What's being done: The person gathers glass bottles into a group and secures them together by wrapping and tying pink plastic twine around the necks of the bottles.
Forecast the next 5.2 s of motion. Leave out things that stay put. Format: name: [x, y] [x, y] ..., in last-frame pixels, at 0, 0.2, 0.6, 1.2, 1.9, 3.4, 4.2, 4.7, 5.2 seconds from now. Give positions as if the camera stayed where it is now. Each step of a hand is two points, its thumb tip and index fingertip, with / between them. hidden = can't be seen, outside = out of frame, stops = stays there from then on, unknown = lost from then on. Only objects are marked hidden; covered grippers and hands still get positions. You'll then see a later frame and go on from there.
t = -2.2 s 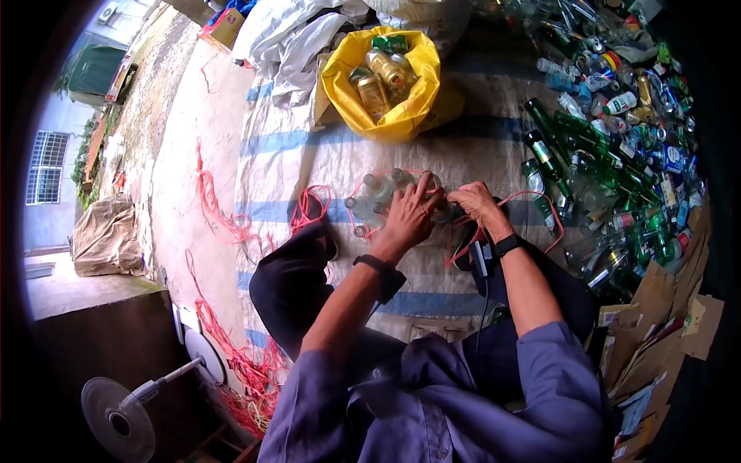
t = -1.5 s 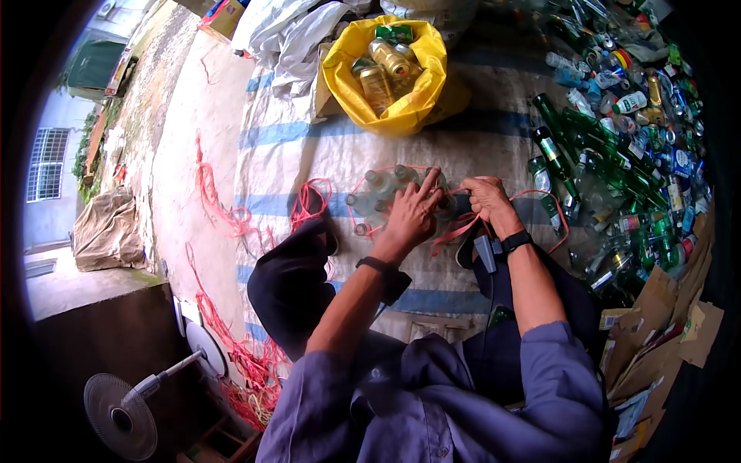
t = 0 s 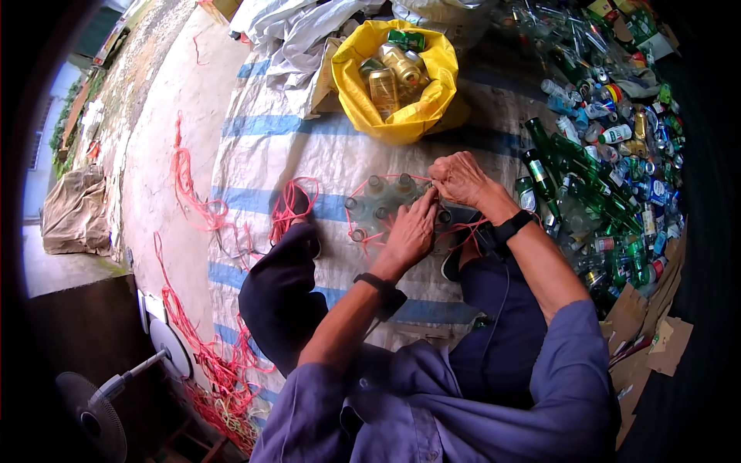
pink plastic twine: [433, 191] [429, 188] [426, 187] [426, 186] [428, 192] [426, 200] [430, 202] [425, 203] [430, 213]
left hand: [430, 221]/[436, 198] [429, 223]/[435, 199] [429, 222]/[435, 198] [431, 220]/[436, 195] [430, 215]/[427, 207] [417, 219]/[419, 218] [422, 227]/[416, 216] [407, 253]/[400, 254] [370, 235]/[368, 234]
right hand: [437, 178]/[442, 178] [433, 176]/[438, 177] [426, 176]/[432, 173] [423, 172]/[423, 169] [412, 180]/[431, 177] [418, 170]/[432, 173] [431, 171]/[448, 176] [437, 172]/[445, 171] [451, 196]/[453, 198]

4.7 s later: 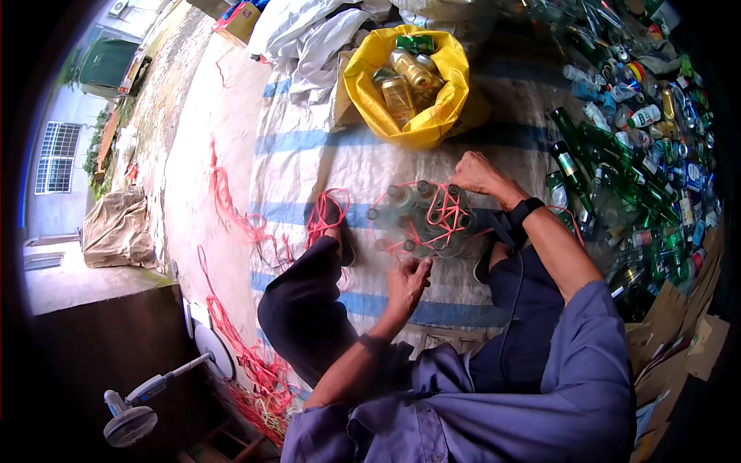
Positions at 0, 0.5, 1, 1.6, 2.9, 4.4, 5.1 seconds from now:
bundle of clear glass bottles: [421, 219] [423, 223] [435, 247] [438, 247] [434, 263] [431, 258] [430, 258]
pink plastic twine: [445, 208] [451, 218] [456, 271] [458, 273] [451, 295] [447, 283] [458, 275]
left hand: [428, 259]/[422, 260] [392, 243]/[393, 242] [402, 238]/[406, 223] [422, 271]/[421, 262] [440, 300]/[425, 269] [435, 286]/[420, 263] [439, 288]/[420, 262]
right hand: [454, 177]/[464, 174] [470, 200]/[474, 201] [464, 287]/[472, 294] [467, 289]/[473, 288] [450, 298]/[453, 308] [442, 281]/[452, 282] [461, 268]/[464, 269]

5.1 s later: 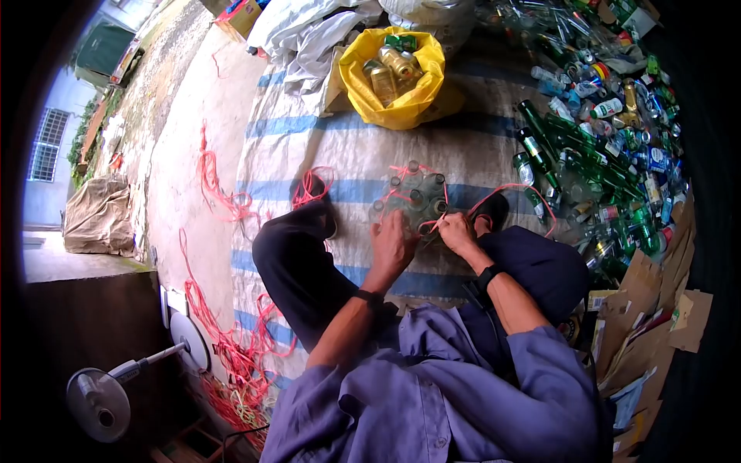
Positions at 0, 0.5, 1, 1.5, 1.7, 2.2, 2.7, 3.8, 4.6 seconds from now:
left hand: [419, 234]/[402, 208] [436, 230]/[427, 202] [434, 228]/[436, 214] [433, 223]/[435, 202] [420, 218]/[427, 201] [412, 209]/[421, 205] [404, 192]/[408, 192] [420, 191]/[419, 189] [432, 221]/[423, 187]
right hand: [438, 219]/[441, 222] [435, 221]/[434, 224] [431, 219]/[434, 223] [436, 220]/[441, 223] [436, 218]/[440, 220] [451, 214]/[459, 218] [441, 218]/[440, 222] [442, 219]/[448, 227] [445, 223]/[451, 227]

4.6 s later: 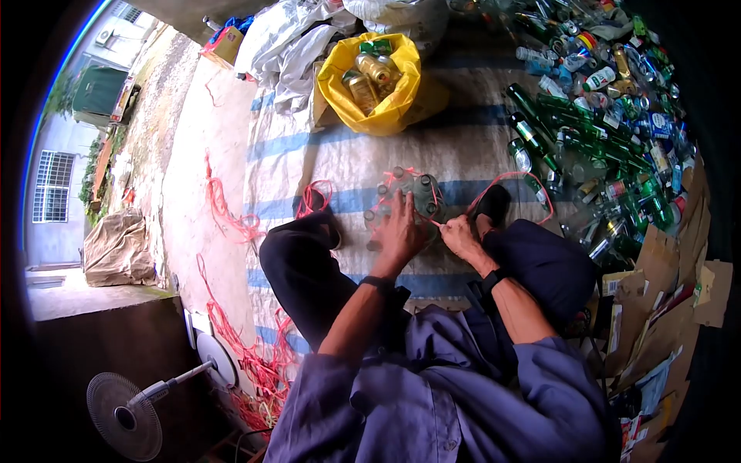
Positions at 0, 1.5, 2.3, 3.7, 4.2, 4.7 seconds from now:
pink plastic twine: [435, 222] [422, 204] [431, 195] [424, 200] [427, 198] [432, 199]
left hand: [422, 223]/[407, 191] [414, 216]/[405, 190] [422, 213]/[419, 190] [401, 206]/[398, 203] [391, 192]/[389, 193] [393, 201]/[392, 196]
right hand: [439, 223]/[446, 226] [421, 199]/[427, 199] [432, 191]/[441, 196] [434, 186]/[441, 191] [435, 188]/[444, 193] [450, 186]/[453, 198]

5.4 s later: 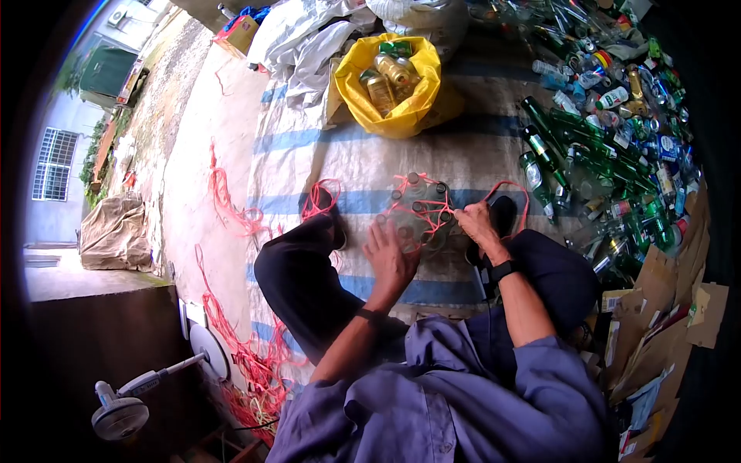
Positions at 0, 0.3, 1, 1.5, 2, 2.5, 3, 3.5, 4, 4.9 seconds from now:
bundle of clear glass bottles: [416, 214] [413, 216] [413, 218] [398, 220] [400, 222] [406, 221] [405, 220] [405, 221] [399, 223] [397, 220]
pink plastic twine: [440, 211] [438, 212] [436, 214] [416, 237] [423, 243] [427, 243] [427, 241] [428, 244] [425, 245] [433, 227]
left hand: [416, 249]/[389, 220] [414, 257]/[379, 230] [417, 250]/[382, 238] [348, 227]/[331, 218] [412, 252]/[401, 218] [415, 249]/[404, 210] [410, 245]/[404, 210] [412, 245]/[402, 210] [408, 237]/[399, 210] [408, 236]/[405, 218]
right hand: [455, 208]/[462, 217] [454, 210]/[461, 216] [453, 214]/[460, 218] [419, 257]/[428, 264] [429, 257]/[435, 264] [431, 254]/[438, 260] [432, 254]/[437, 260] [435, 265]/[439, 268] [434, 257]/[442, 263] [438, 221]/[443, 225]

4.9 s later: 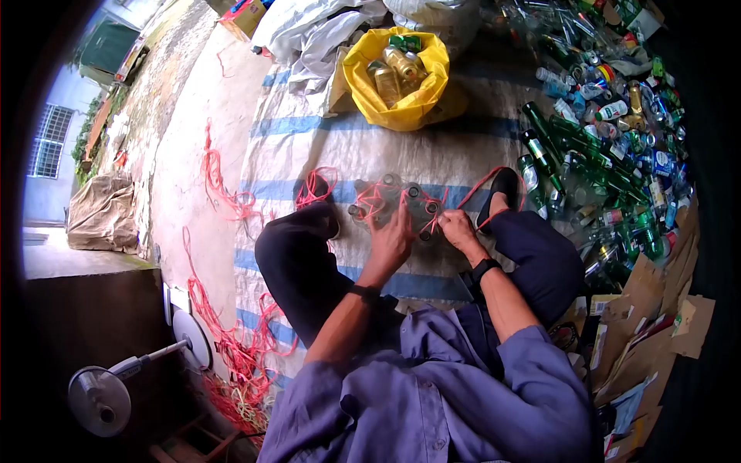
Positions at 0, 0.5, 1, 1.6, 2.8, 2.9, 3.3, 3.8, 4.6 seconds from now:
pink plastic twine: [433, 220] [433, 214] [433, 214] [431, 218] [431, 219] [431, 219] [427, 219] [413, 223] [401, 214]
left hand: [408, 227]/[406, 208] [422, 231]/[427, 212] [427, 230]/[431, 216] [409, 225]/[406, 216] [406, 216]/[400, 210] [411, 219]/[403, 208] [407, 238]/[397, 216] [389, 238]/[364, 208] [368, 220]/[357, 185]
right hand: [438, 214]/[442, 219] [431, 220]/[436, 224] [427, 220]/[431, 219] [435, 218]/[439, 221] [444, 225]/[449, 227] [445, 225]/[449, 227] [440, 222]/[450, 228] [426, 237]/[433, 240] [402, 238]/[408, 245]

